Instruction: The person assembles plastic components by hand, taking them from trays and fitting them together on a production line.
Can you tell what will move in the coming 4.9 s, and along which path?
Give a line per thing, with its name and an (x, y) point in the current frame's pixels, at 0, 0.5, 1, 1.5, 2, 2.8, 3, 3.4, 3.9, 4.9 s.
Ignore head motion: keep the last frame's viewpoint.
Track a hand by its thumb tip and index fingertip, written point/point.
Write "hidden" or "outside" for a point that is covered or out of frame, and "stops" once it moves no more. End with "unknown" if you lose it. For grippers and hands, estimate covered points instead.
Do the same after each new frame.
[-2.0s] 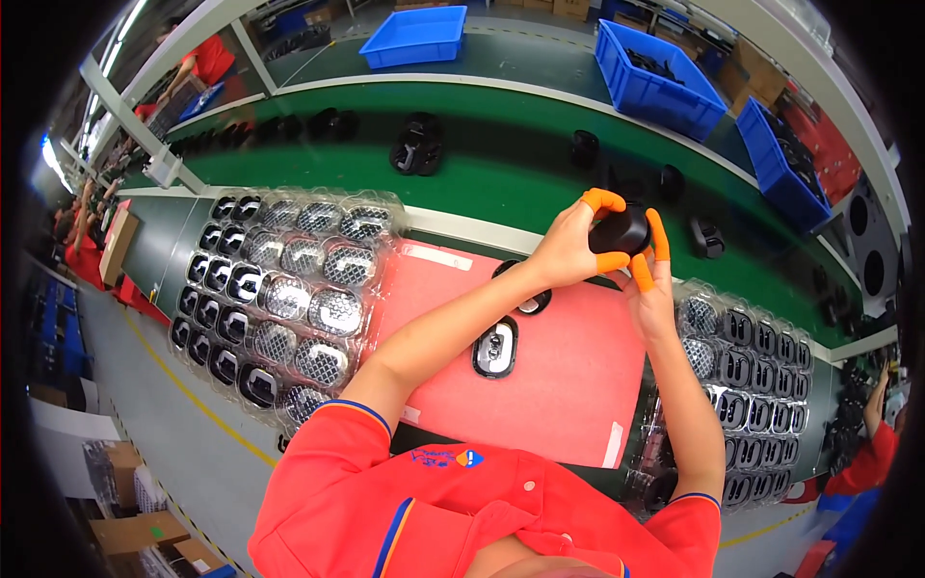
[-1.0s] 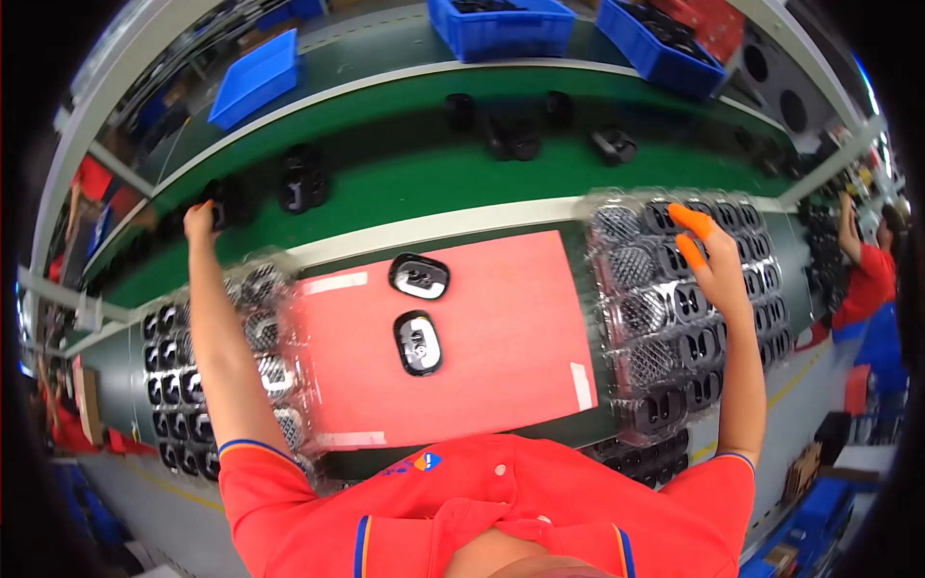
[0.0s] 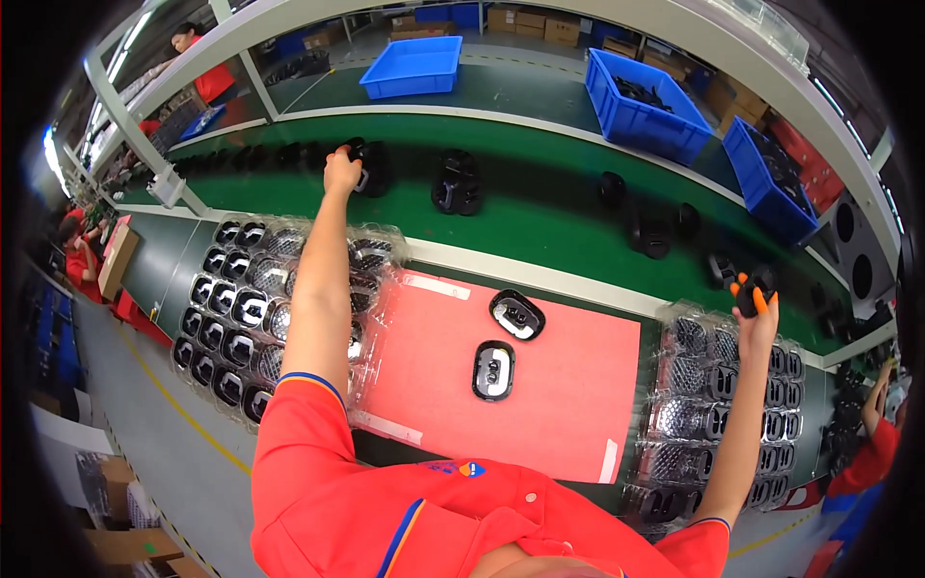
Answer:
black hinged earbud case: (369, 171) (399, 175) stops
black earbud case base: (754, 290) (722, 267) (721, 266) (719, 264) (718, 265) (721, 268) (720, 268) (721, 267) (718, 265) (615, 247)
glossy black case lid: hidden (390, 144) (390, 144) (390, 144) (390, 144) (390, 144) (390, 144) (390, 144) (406, 156) (573, 235)
left hand: (357, 161)/(346, 147) (323, 161)/(331, 153) (308, 167)/(318, 159) (308, 167)/(320, 159) unknown
right hand: (758, 290)/(760, 274) (737, 268)/(722, 253) (738, 267)/(722, 250) (734, 265)/(719, 250) (736, 267)/(719, 250) (740, 269)/(721, 251) (740, 268)/(721, 250) (739, 267)/(720, 249) (738, 266)/(718, 249) (643, 248)/(623, 226)

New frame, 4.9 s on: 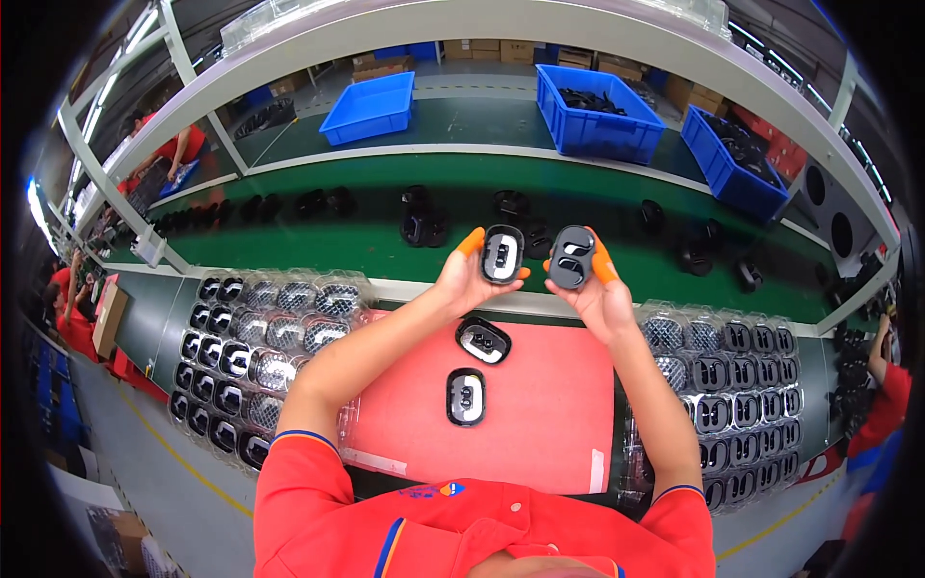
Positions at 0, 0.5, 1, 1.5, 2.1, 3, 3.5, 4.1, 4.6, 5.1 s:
black earbud case base: (572, 257) (541, 273) (537, 278) (449, 206) (393, 231) stops
glossy black case lid: (502, 254) (522, 277) (522, 280) (422, 195) (382, 229) stops
black earbud case base: (695, 334) (695, 334) (695, 334) (695, 334) (695, 334) (695, 334) (696, 294) (566, 268) (545, 274) (515, 281)
glossy black case lid: (311, 202) (311, 202) (311, 202) (311, 202) (311, 202) (366, 208) (367, 195) (415, 227) (485, 270) (489, 285)
left hand: (487, 236)/(510, 243) (535, 289)/(519, 261) (540, 301)/(525, 261) (409, 182)/(419, 182) (322, 216)/(325, 198) (340, 229)/(331, 206) (345, 167)/(352, 174) (398, 197)/(419, 200) (501, 284)/(511, 238) (533, 307)/(533, 245)
right hand: (600, 253)/(579, 235) (551, 280)/(556, 247) (547, 289)/(550, 254) (585, 259)/(575, 243) (682, 294)/(674, 275) (726, 389)/(733, 346) (692, 295)/(693, 269) (595, 259)/(567, 249) (574, 270)/(564, 250) (551, 285)/(557, 252)

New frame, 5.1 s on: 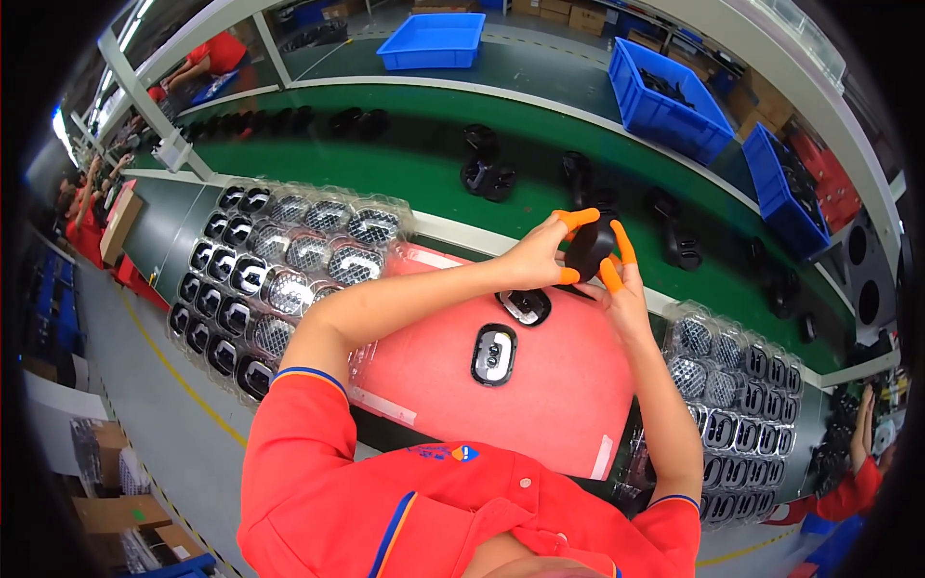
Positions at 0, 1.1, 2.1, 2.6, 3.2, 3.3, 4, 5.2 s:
black earbud case base: (593, 249) (373, 144) (435, 145) stops
glossy black case lid: (582, 249) (354, 139) (413, 148) stops
glossy black oval lid: (525, 303) (525, 303) (525, 303) (525, 303) (524, 292) (524, 292) (532, 287) (547, 290)
left hand: (580, 277)/(594, 214) (349, 124)/(349, 122) (537, 329)/(573, 285) (527, 325)/(566, 280) (516, 307)/(541, 268) (513, 306)/(534, 270) (518, 306)/(534, 264) (538, 310)/(547, 271)
right hand: (603, 260)/(613, 227) (606, 252)/(596, 238) (532, 321)/(526, 299) (529, 317)/(520, 289) (541, 319)/(537, 286) (541, 321)/(538, 287) (539, 316)/(545, 268) (548, 309)/(552, 270)

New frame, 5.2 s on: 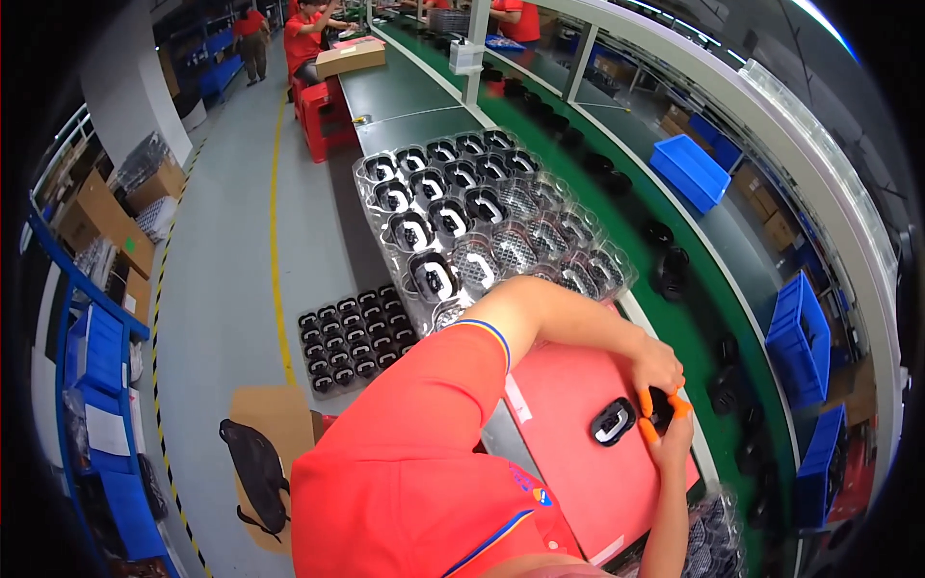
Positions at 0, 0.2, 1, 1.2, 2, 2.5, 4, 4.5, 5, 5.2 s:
black earbud case base: hidden hidden hidden hidden hidden hidden (766, 509) (754, 370) (759, 350) (763, 353)
glossy black case lid: (658, 234) (658, 234) (658, 234) (658, 234) (658, 234) (658, 234) (698, 277) (711, 329) (728, 344) (732, 348)
left hand: (643, 418)/(663, 397) (650, 425)/(666, 409) (630, 338)/(639, 326) (631, 322)/(644, 308) (637, 317)/(647, 300) (648, 352)/(656, 338) (688, 296)/(688, 265) (702, 311)/(713, 325) (717, 354)/(722, 328) (720, 363)/(728, 331)
right hand: (646, 423)/(672, 399) (661, 419)/(682, 393) (674, 500)/(685, 495) (686, 519)/(698, 514) (668, 562)/(674, 560) (676, 524)/(679, 525) (766, 510)/(776, 505) (740, 375)/(740, 363) (732, 366)/(740, 353) (730, 367)/(740, 351)

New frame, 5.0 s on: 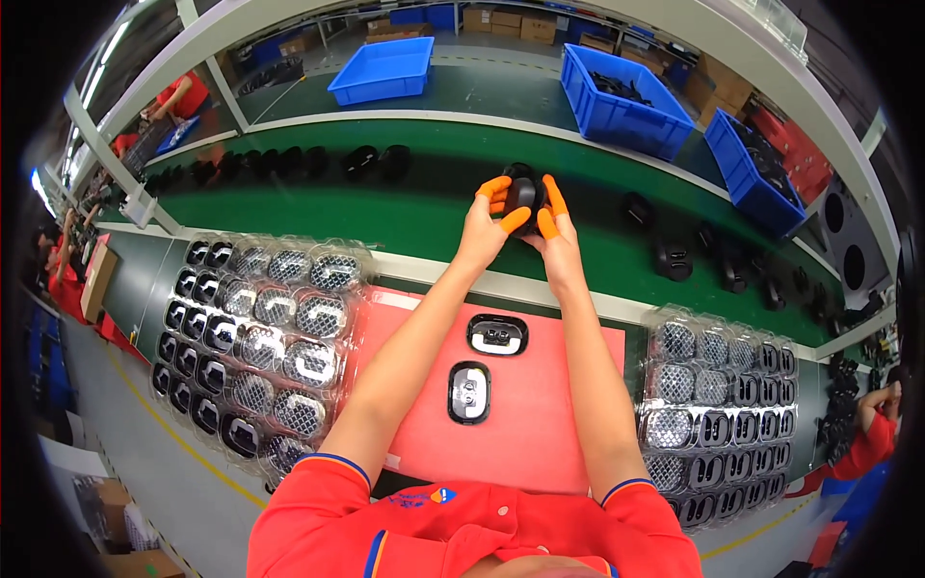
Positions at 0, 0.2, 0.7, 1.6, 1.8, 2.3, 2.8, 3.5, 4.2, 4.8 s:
black earbud case base: (528, 202) (529, 208) (552, 205) (443, 204) (456, 202) (502, 208) stops
glossy black case lid: (515, 202) (518, 206) (532, 199) (417, 201) (425, 199) (444, 202) (473, 205) stops
glossy black case lid: (360, 162) (360, 162) (360, 162) (360, 162) (360, 162) (360, 162) (360, 162) (360, 162) (360, 162) (492, 171)
black earbud case base: hidden hidden hidden hidden (712, 429) (712, 429) (712, 429) (712, 429) (717, 418) (721, 409)
left hand: (522, 212)/(506, 184) (533, 220)/(513, 181) (531, 218)/(523, 175) (414, 192)/(405, 184) (422, 194)/(413, 181) (441, 190)/(425, 171) (550, 261)/(552, 242) (548, 260)/(547, 244) (430, 170)/(407, 147) (429, 164)/(402, 151)
right hand: (549, 209)/(548, 185) (545, 213)/(545, 185) (570, 208)/(566, 184) (543, 213)/(535, 199) (509, 241)/(500, 233) (503, 252)/(498, 243) (506, 263)/(509, 249) (501, 270)/(507, 268) (614, 243)/(607, 228) (720, 417)/(722, 388)

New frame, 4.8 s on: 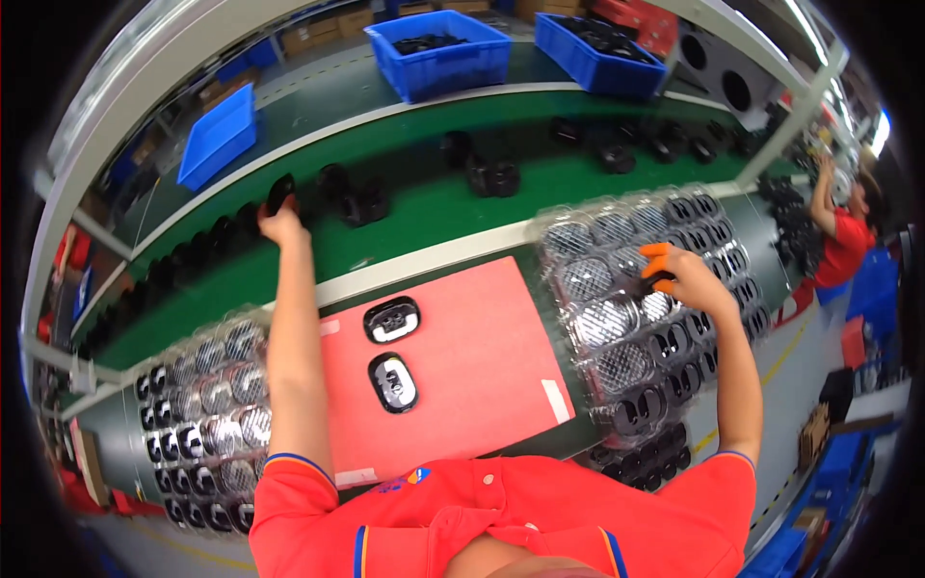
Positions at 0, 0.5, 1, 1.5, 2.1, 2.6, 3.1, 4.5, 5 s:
glossy black case lid: (279, 195) (327, 211) (426, 200) (504, 200) (407, 199) (460, 212) (613, 243) (578, 247) (467, 226)
black earbud case base: (655, 282) (452, 180) (421, 204) (437, 206) (512, 362) stops
black earbud case base: (669, 344) (669, 344) (669, 344) (669, 344) (669, 344) (675, 288) (436, 226) (431, 211) (440, 203)
left hand: (287, 198)/(260, 199) (383, 194)/(368, 175) (426, 232)/(402, 186) (353, 202)/(362, 190) (302, 205)/(312, 197) (325, 195)/(337, 187) (430, 228)/(414, 193) (441, 231)/(410, 184) (379, 204)/(383, 181)
right hand: (660, 289)/(646, 261) (463, 173)/(458, 150) (427, 214)/(426, 178) (446, 198)/(445, 173) (567, 341)/(543, 308) (666, 296)/(661, 271) (441, 209)/(446, 175) (439, 216)/(441, 179) (460, 195)/(458, 168)

